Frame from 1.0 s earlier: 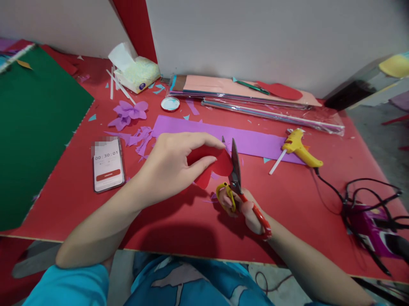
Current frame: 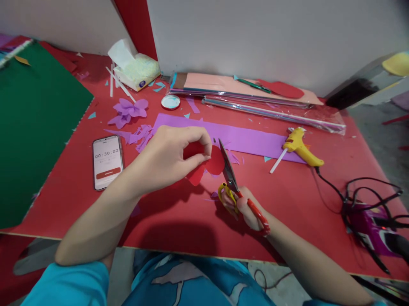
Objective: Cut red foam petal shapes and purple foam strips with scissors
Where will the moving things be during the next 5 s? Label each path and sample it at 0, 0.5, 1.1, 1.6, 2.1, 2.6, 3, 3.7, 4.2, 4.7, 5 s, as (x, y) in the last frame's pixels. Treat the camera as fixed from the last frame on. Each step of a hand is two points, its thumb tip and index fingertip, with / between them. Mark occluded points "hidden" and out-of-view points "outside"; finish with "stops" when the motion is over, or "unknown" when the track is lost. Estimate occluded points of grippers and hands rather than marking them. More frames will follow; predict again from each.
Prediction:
scissors with red and yellow handles: (233, 187) (231, 189) (239, 176) (249, 173) (256, 174) (257, 175) (259, 175) (262, 173) (263, 173) (265, 173) (266, 174)
red foam petal shape: (203, 164) (193, 166) (189, 169) (216, 182) (220, 174) (222, 176) (223, 177) (223, 172) (224, 172) (224, 172) (225, 169)
left hand: (204, 155)/(207, 156) (199, 154)/(200, 155) (198, 160)/(200, 161) (221, 175)/(227, 163) (218, 166)/(217, 161) (220, 169)/(220, 164) (221, 170)/(221, 164) (221, 166)/(219, 160) (222, 167)/(220, 160) (222, 164)/(220, 161) (221, 162)/(220, 158)
right hand: (242, 200)/(233, 207) (234, 200)/(234, 207) (227, 189)/(228, 198) (227, 183)/(235, 188) (232, 178)/(238, 183) (232, 179)/(237, 183) (234, 178)/(242, 185) (236, 177)/(240, 181) (236, 176)/(240, 179) stops

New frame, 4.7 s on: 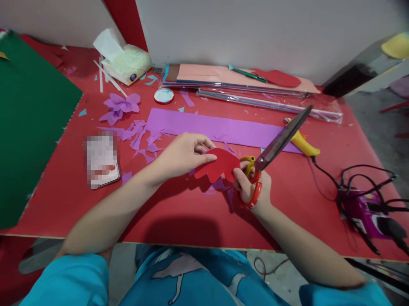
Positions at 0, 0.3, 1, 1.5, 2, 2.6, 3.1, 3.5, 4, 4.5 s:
red foam petal shape: (219, 165) (220, 162) (228, 150) (220, 153) (220, 153) (220, 153) (225, 162) (225, 162) (221, 154) (220, 152)
left hand: (217, 157)/(215, 154) (216, 155)/(215, 151) (226, 154)/(218, 150) (221, 150)/(219, 145) (222, 151)/(218, 144) (223, 152)/(217, 143) (226, 159)/(223, 152) (225, 160)/(225, 153) (222, 152)/(219, 146) (220, 150)/(216, 145)
right hand: (233, 168)/(236, 171) (234, 168)/(238, 171) (230, 169)/(241, 173) (226, 169)/(240, 172) (229, 166)/(242, 169) (230, 166)/(242, 168) stops

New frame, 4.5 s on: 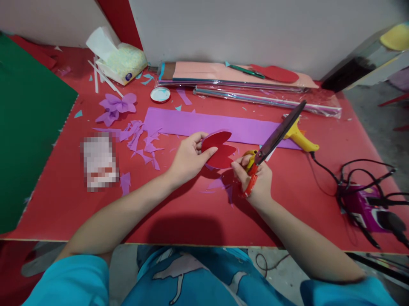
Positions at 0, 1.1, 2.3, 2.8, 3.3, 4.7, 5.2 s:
scissors with red and yellow handles: (259, 157) (264, 157) (260, 158) (265, 155) (264, 157) (256, 156) (271, 144)
red foam petal shape: (218, 150) (223, 169) (218, 175) (219, 172) (219, 173) (216, 166) (213, 205)
left hand: (218, 148)/(213, 143) (222, 159)/(222, 158) (225, 164)/(225, 167) (224, 161)/(225, 162) (223, 160)/(225, 164) (216, 152)/(215, 153) (224, 183)/(221, 189)
right hand: (230, 163)/(243, 165) (236, 162)/(246, 166) (231, 162)/(244, 167) (237, 160)/(247, 164) (234, 161)/(246, 166) (230, 162)/(243, 164) (247, 148)/(255, 152)

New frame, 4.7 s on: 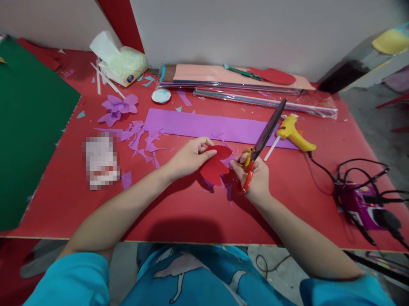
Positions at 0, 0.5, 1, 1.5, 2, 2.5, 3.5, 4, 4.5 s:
scissors with red and yellow handles: (254, 155) (269, 144) (277, 141) (279, 139) (277, 139) (278, 138) (270, 139) stops
red foam petal shape: (215, 164) (213, 202) (220, 204) (220, 204) (220, 204) (220, 204) (220, 204) (239, 214) (248, 218)
purple foam petal shape: hidden (233, 157) (241, 154) (244, 151) (243, 149) (245, 151) (242, 153) stops
purple foam scraps: hidden (203, 163) (203, 163) (189, 155) (158, 155) (156, 158) stops
left hand: (216, 151)/(214, 152) (223, 182)/(221, 187) (230, 192)/(244, 188) (216, 178)/(226, 166) (203, 164)/(202, 152) (226, 156)/(232, 147) (222, 171)/(230, 159) (226, 204)/(237, 182) (245, 229)/(244, 185)
right hand: (229, 161)/(242, 163) (246, 148)/(253, 151) (253, 144)/(260, 148) (255, 143)/(261, 147) (254, 142)/(259, 147) (254, 142)/(260, 147) (250, 144)/(256, 148) stops

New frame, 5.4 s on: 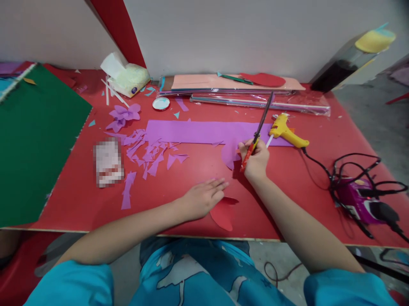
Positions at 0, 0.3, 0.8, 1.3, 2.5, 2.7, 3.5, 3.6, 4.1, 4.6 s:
scissors with red and yellow handles: (258, 137) (258, 136) (258, 135) (244, 141) (250, 159) (251, 162) (226, 170) stops
red foam petal shape: (224, 212) (193, 188) (211, 181) (191, 183) stops
long purple foam strip: (217, 133) (217, 133) (217, 133) (217, 133) (217, 133) (213, 128) (214, 124) (213, 122) (209, 102) (201, 98)
yellow hot glue gun: (286, 131) (286, 131) (286, 131) (286, 131) (286, 131) (286, 131) (286, 131) (286, 131) (292, 128) (296, 128)
left hand: (219, 197)/(227, 189) (184, 177)/(191, 166) (206, 165)/(208, 166) (193, 161)/(200, 157) (194, 157)/(194, 146) (193, 148)/(192, 135) (192, 140)/(195, 130) (190, 138)/(196, 127) (179, 115)/(184, 101) (169, 110)/(176, 99)

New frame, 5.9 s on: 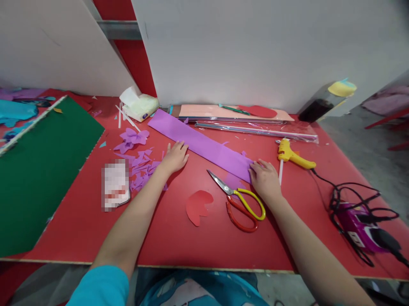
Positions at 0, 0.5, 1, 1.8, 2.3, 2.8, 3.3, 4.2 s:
yellow hot glue gun: (292, 155) (292, 155) (292, 155) (292, 155) (289, 157) (300, 163) stops
right hand: (250, 169)/(249, 166) (250, 168)/(248, 165) (255, 168)/(255, 159) (263, 162)/(261, 161) (295, 166)/(295, 162) (255, 165)/(258, 159) (250, 167)/(250, 160) (248, 167)/(249, 161)

